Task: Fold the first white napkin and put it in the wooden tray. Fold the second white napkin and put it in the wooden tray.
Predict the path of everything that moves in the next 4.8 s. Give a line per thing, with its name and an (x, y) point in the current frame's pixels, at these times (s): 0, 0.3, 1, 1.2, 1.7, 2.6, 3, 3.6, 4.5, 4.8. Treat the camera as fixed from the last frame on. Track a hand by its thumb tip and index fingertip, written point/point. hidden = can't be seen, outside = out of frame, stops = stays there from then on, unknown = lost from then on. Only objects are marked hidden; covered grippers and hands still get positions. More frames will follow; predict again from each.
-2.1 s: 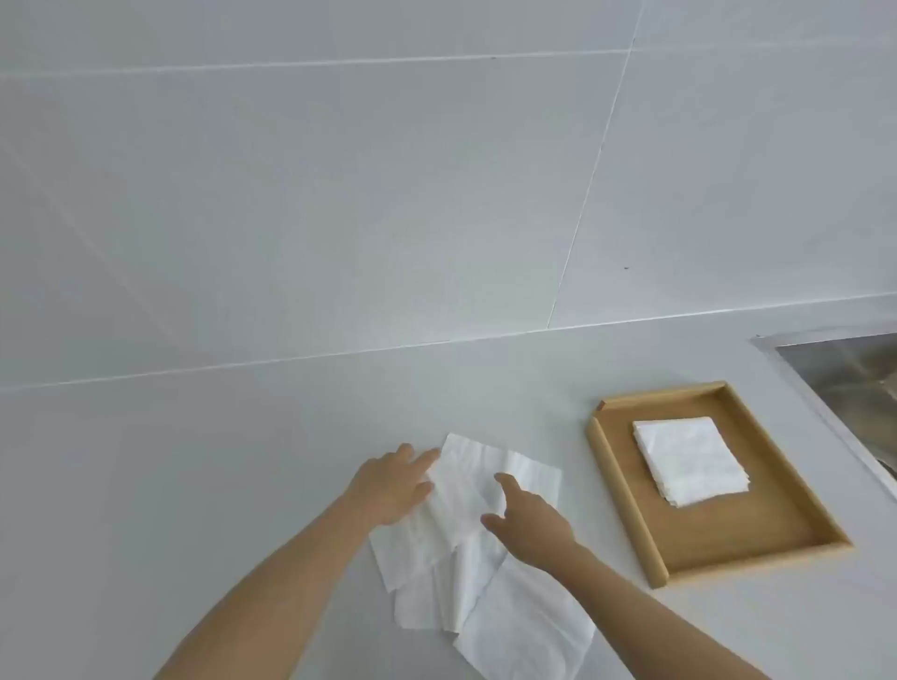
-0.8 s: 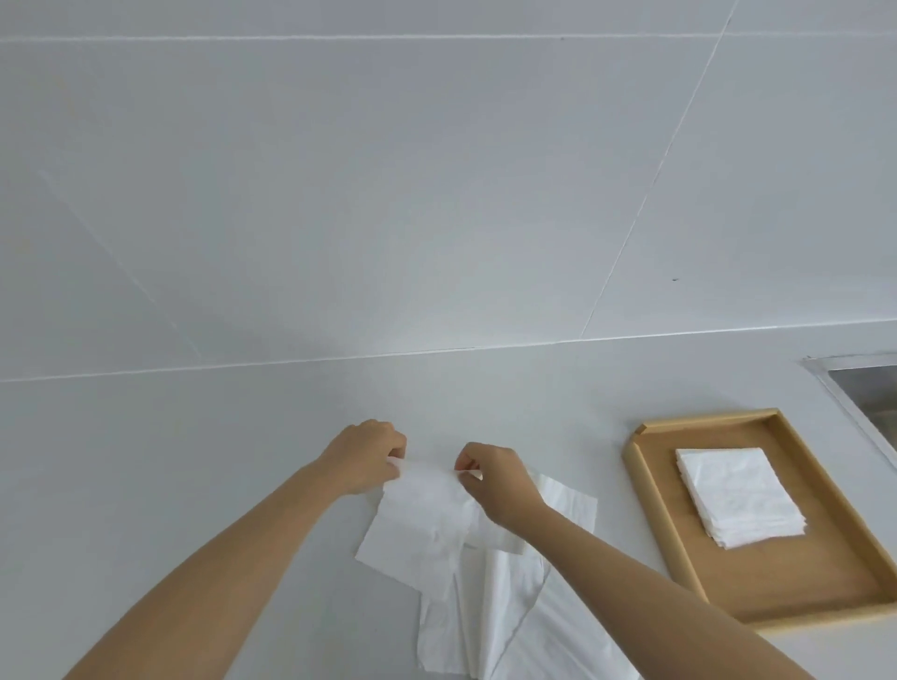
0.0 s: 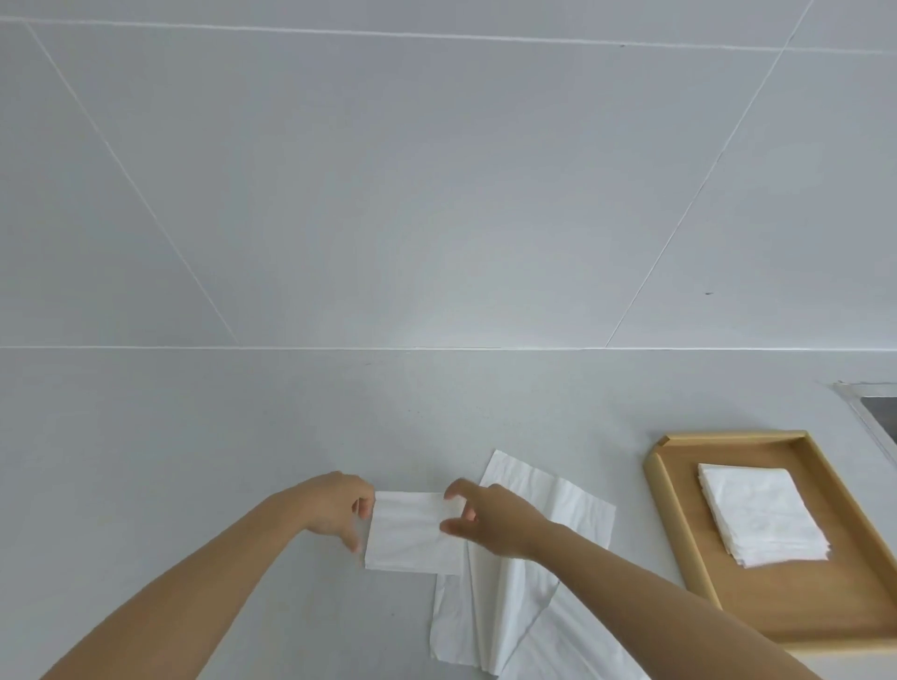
white napkin: (415, 533) (416, 533) (478, 517) (560, 528) (777, 513) (769, 514) (773, 505) stops
white napkin: (548, 505) (548, 505) (548, 505) (548, 505) (548, 505) (548, 505) (548, 505) (548, 505) (540, 503) (522, 475)
left hand: (363, 541)/(368, 515) (400, 501)/(400, 476) (452, 468)/(447, 465) (511, 482)/(511, 470) (715, 487)/(721, 467) (715, 490)/(715, 453) (657, 470)/(667, 433) (506, 500)/(474, 476) (469, 477)/(481, 472) (468, 430)/(475, 420)
right hand: (439, 518)/(444, 491) (450, 495)/(451, 464) (511, 466)/(517, 479) (586, 470)/(592, 484) (795, 504)/(808, 492) (806, 526)/(780, 494) (803, 497)/(758, 453) (606, 485)/(591, 450) (521, 460)/(499, 431) (535, 418)/(529, 425)

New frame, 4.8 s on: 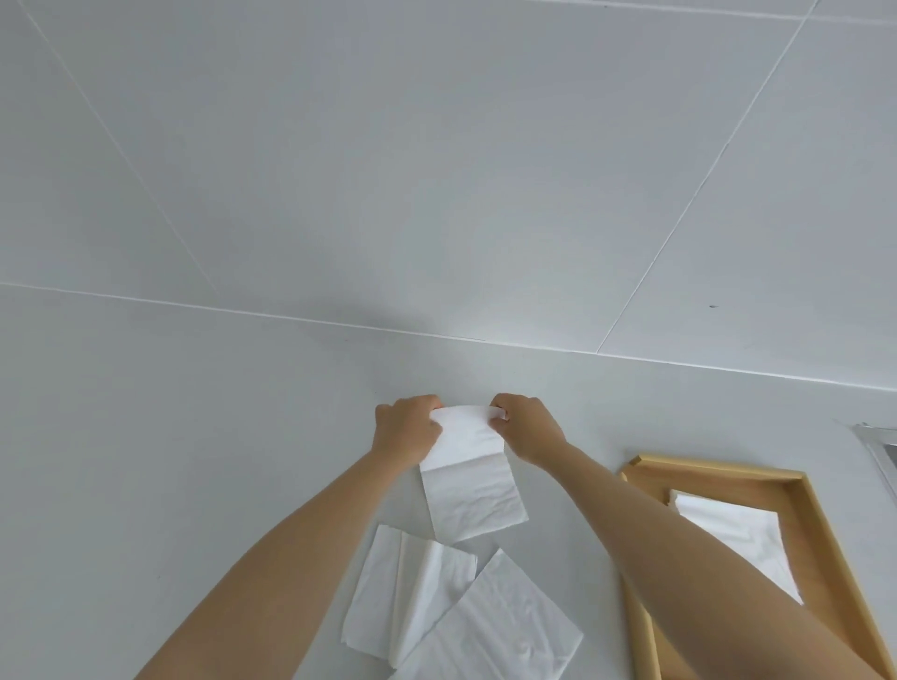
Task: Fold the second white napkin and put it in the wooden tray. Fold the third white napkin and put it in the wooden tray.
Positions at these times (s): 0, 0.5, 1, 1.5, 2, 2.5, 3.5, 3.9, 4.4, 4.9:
white napkin: (468, 472) (479, 470) (474, 481) (474, 482) (477, 480) (590, 462) (717, 539) (707, 538) (728, 536) (728, 536)
left hand: (425, 419)/(437, 410) (442, 425)/(451, 431) (442, 463)/(441, 452) (446, 464)/(446, 434) (446, 459)/(451, 442) (539, 454)/(546, 429) (693, 542)/(691, 487) (679, 547)/(674, 506) (576, 515)/(582, 480) (500, 565)/(525, 526)
right hand: (497, 417)/(491, 422) (518, 427)/(508, 433) (504, 477)/(507, 456) (501, 477)/(508, 439) (506, 480)/(518, 470) (631, 459)/(648, 440) (812, 563)/(775, 512) (799, 573)/(767, 520) (696, 531)/(668, 487) (552, 613)/(559, 559)

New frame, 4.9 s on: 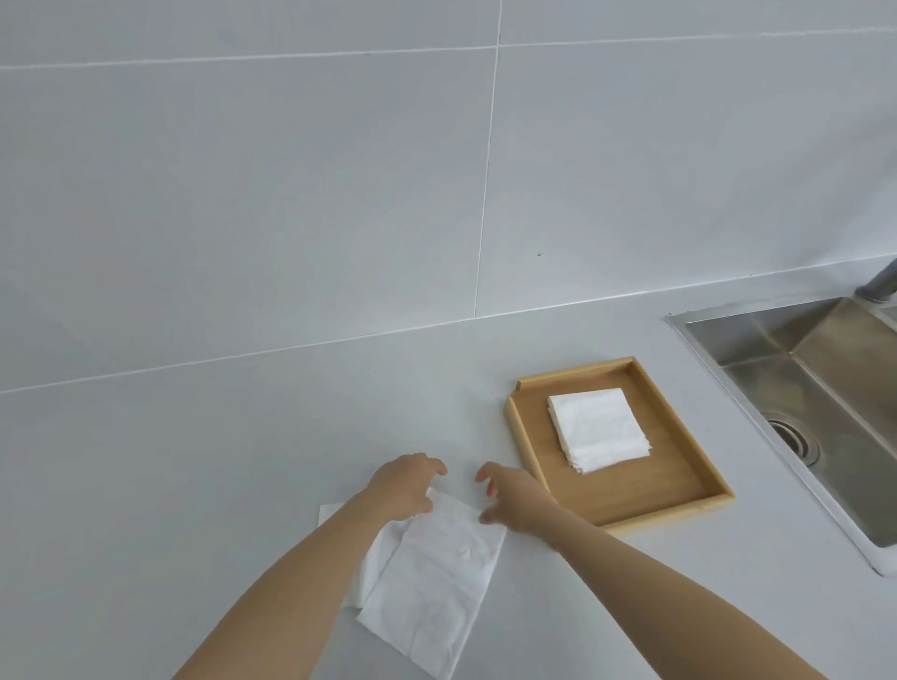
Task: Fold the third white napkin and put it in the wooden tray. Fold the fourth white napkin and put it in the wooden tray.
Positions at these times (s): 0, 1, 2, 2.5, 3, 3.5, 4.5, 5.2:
white napkin: (433, 580) (458, 548) (456, 571) (454, 577) (501, 478) (593, 428) stops
left hand: (429, 498)/(444, 464) (433, 480)/(433, 485) (428, 542)/(431, 507) (428, 552)/(429, 537) (469, 459)/(465, 448) (552, 418)/(555, 408) (560, 418)/(558, 401) (418, 474)/(439, 456)
right hand: (477, 517)/(475, 478) (490, 494)/(487, 494) (472, 560)/(484, 515) (477, 568)/(483, 538) (530, 458)/(539, 446) (626, 407)/(628, 406) (642, 414)/(619, 398) (491, 459)/(486, 429)

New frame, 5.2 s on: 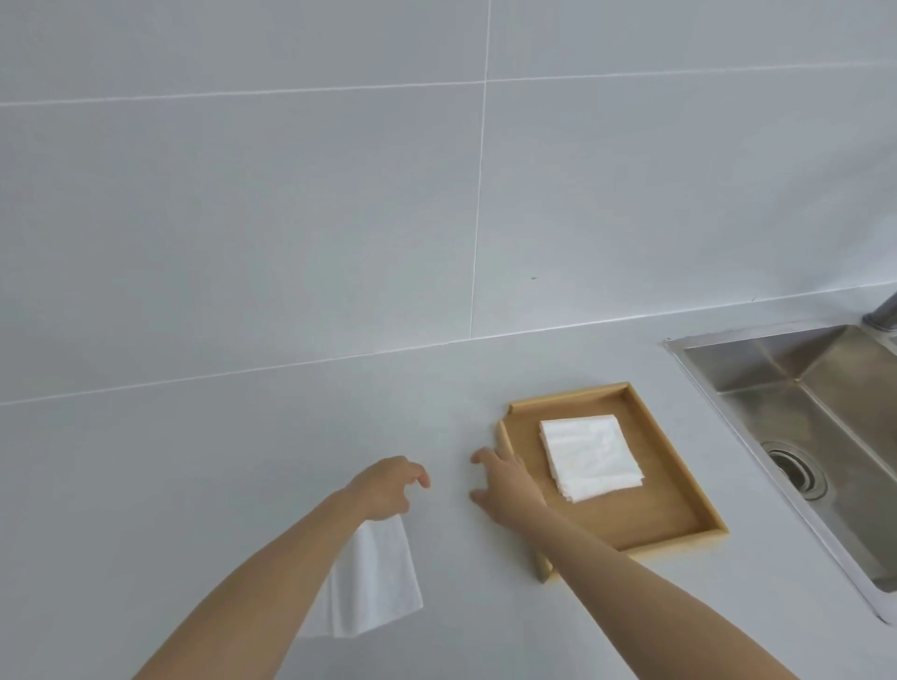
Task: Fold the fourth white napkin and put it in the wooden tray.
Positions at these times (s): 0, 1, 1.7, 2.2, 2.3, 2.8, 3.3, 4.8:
white napkin: (362, 579) (348, 575) (326, 532) (323, 549) (327, 548) (333, 550) (329, 508) (594, 450)
left hand: (403, 498)/(426, 479) (369, 512)/(375, 516) (309, 486)/(310, 487) (296, 544)/(306, 523) (311, 521)/(324, 489) (325, 525)/(332, 500) (318, 484)/(310, 481) (545, 436)/(544, 421)
right hand: (476, 485)/(474, 453) (388, 556)/(410, 528) (378, 488)/(378, 486) (347, 534)/(368, 525) (361, 520)/(378, 498) (371, 537)/(382, 510) (383, 502)/(384, 498) (625, 441)/(607, 428)

